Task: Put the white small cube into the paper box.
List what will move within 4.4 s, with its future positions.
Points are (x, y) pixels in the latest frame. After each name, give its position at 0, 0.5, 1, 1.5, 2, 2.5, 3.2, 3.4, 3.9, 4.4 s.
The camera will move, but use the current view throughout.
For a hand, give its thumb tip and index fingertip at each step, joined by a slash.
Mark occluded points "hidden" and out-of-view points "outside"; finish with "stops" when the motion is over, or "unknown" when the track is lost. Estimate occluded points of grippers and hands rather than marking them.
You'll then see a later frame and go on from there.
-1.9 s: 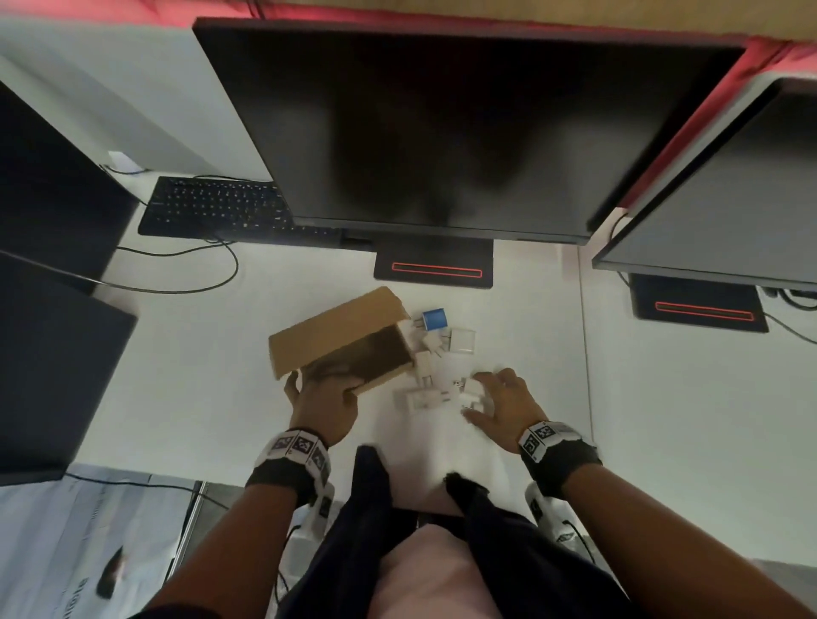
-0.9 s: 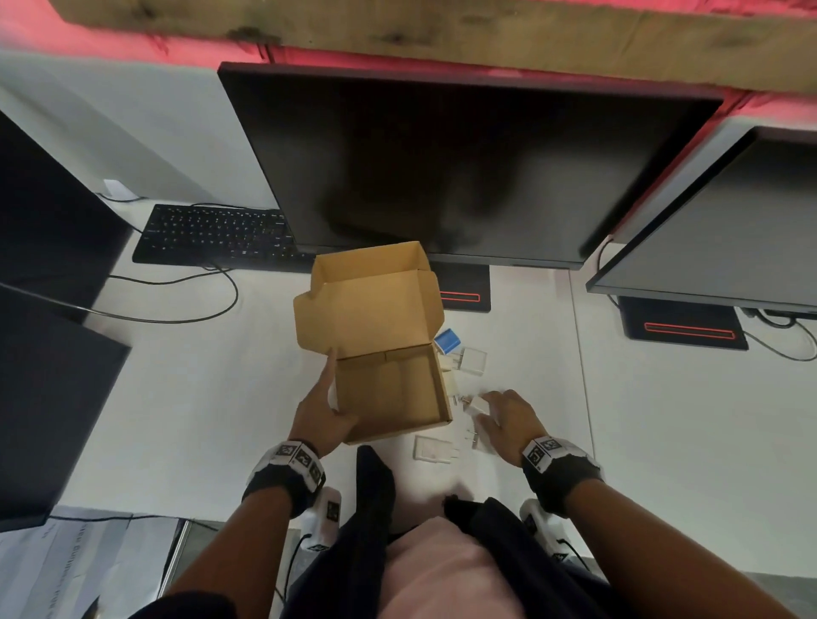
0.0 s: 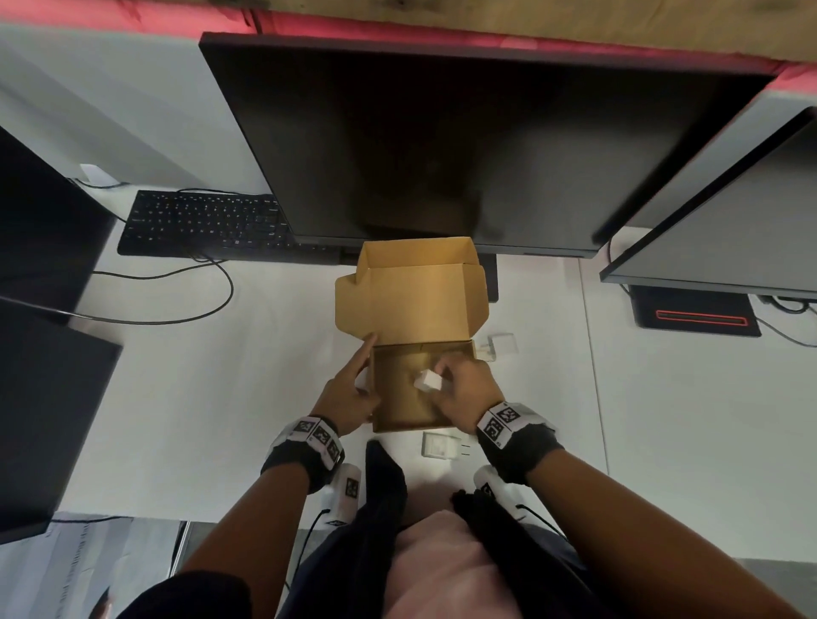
white cube charger: (429, 380) (397, 365) (388, 371) stops
white cube charger: (440, 445) (440, 445) (440, 445) (435, 449) (429, 451) (403, 415) (390, 412) stops
left hand: (379, 393)/(377, 331) (379, 393)/(378, 332) (381, 389)/(378, 333) (378, 373)/(377, 341) (374, 371)/(374, 335) (374, 365)/(376, 331) (377, 367)/(376, 332) (377, 368)/(376, 332) (385, 369)/(384, 331) (393, 391)/(402, 378)
right hand: (423, 386)/(436, 380) (413, 407)/(401, 386) (407, 396)/(395, 385) (444, 456)/(436, 439) (430, 465)/(418, 435) (424, 414)/(390, 411) (405, 412)/(392, 399) (403, 409)/(392, 401) (428, 387)/(416, 385) (521, 380)/(484, 344)

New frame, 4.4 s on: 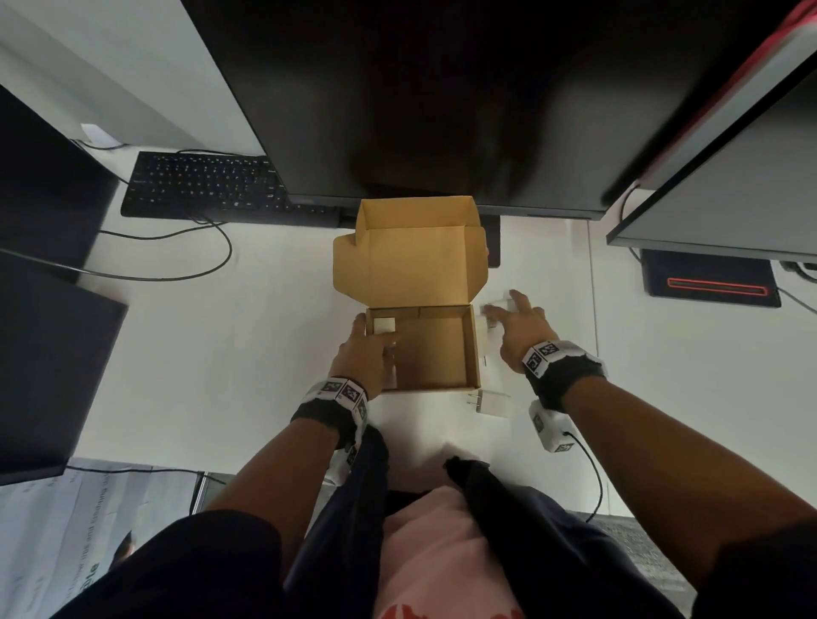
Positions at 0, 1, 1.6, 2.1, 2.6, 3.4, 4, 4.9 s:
brown cardboard box: (419, 304) (419, 304) (419, 304) (419, 304) (405, 304) (401, 303) stops
white cube charger: (500, 308) (415, 364) (412, 338) (406, 327) (394, 327) stops
white cube charger: (493, 403) (493, 403) (493, 403) (493, 403) (493, 403) (493, 403) (485, 337) (398, 365)
left hand: (388, 354)/(397, 342) (388, 381)/(389, 333) (388, 378)/(389, 331) (387, 376)/(399, 322) (381, 382)/(388, 334) stops
right hand: (518, 346)/(483, 310) (424, 375)/(410, 347) (428, 356)/(420, 344) (429, 357)/(409, 329) (496, 335)/(500, 331) (480, 367)/(501, 353) (471, 352)/(493, 325) (402, 374)/(399, 356)

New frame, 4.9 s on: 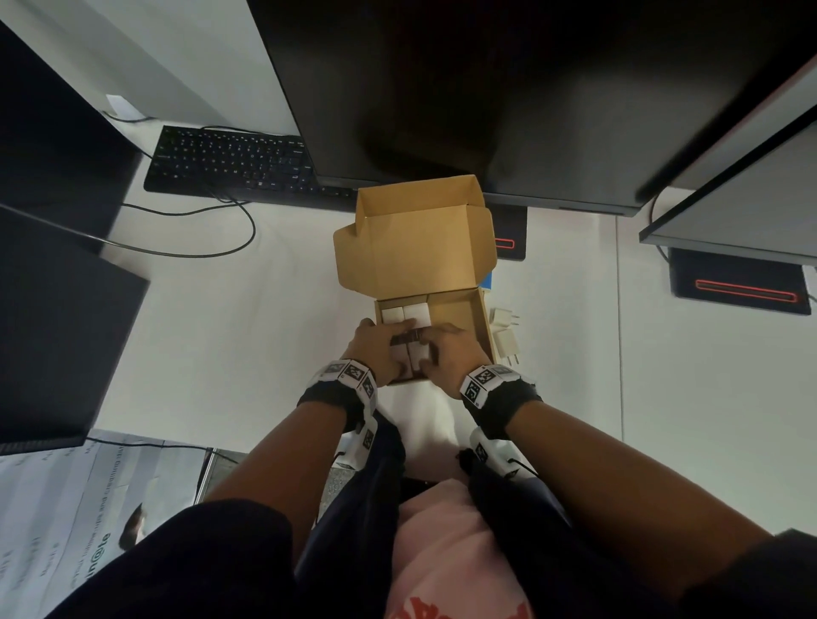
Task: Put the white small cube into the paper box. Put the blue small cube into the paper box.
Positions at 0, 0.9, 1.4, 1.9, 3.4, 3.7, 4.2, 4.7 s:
blue cube charger: (486, 281) (486, 281) (486, 281) (486, 281) (484, 273) (497, 277) (445, 343) (436, 353)
white cube charger: (507, 342) (510, 335) (504, 321) (440, 327) (433, 315) stops
left hand: (400, 365)/(409, 320) (423, 362)/(414, 324) stops
right hand: (423, 363)/(420, 344) (500, 337)/(516, 309) (490, 327)/(511, 303) (441, 325)/(444, 334) (473, 301)/(471, 287) (490, 287)/(493, 269) (448, 350)/(447, 344) (426, 355)/(439, 354)

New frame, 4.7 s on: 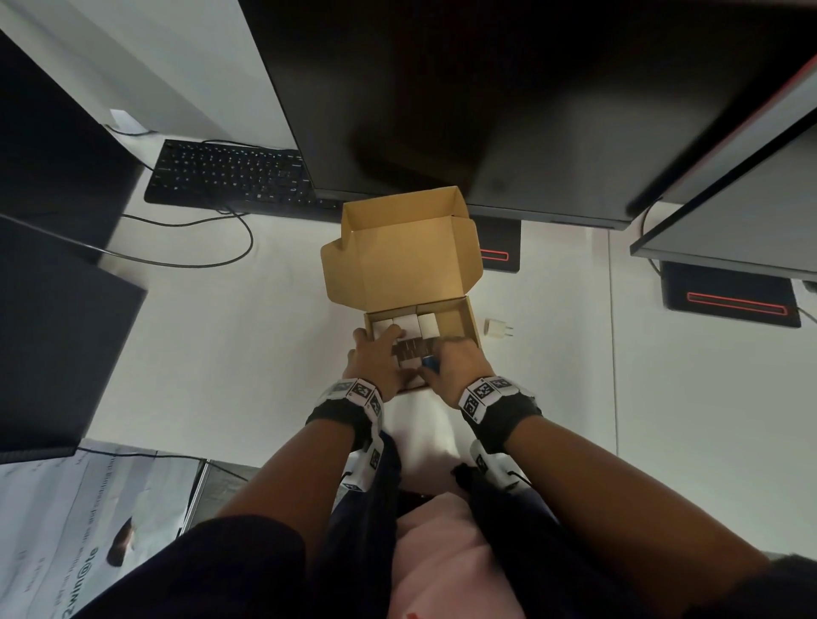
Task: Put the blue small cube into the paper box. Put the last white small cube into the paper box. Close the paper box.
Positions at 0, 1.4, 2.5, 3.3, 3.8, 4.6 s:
brown cardboard box: (414, 300) (414, 300) (414, 300) (415, 301) (433, 367) (506, 341)
white cube charger: (495, 329) (489, 337) hidden (446, 320) hidden hidden
left hand: (415, 372)/(402, 338) (413, 373)/(403, 335) (414, 370)/(402, 334) (332, 273)/(333, 267) (344, 313)/(363, 322) (477, 363)/(463, 324)
right hand: (420, 366)/(434, 365) (494, 357)/(488, 320) (441, 325)/(439, 321) (481, 251)/(470, 255) (503, 289)/(477, 313) (539, 375)/(553, 360)

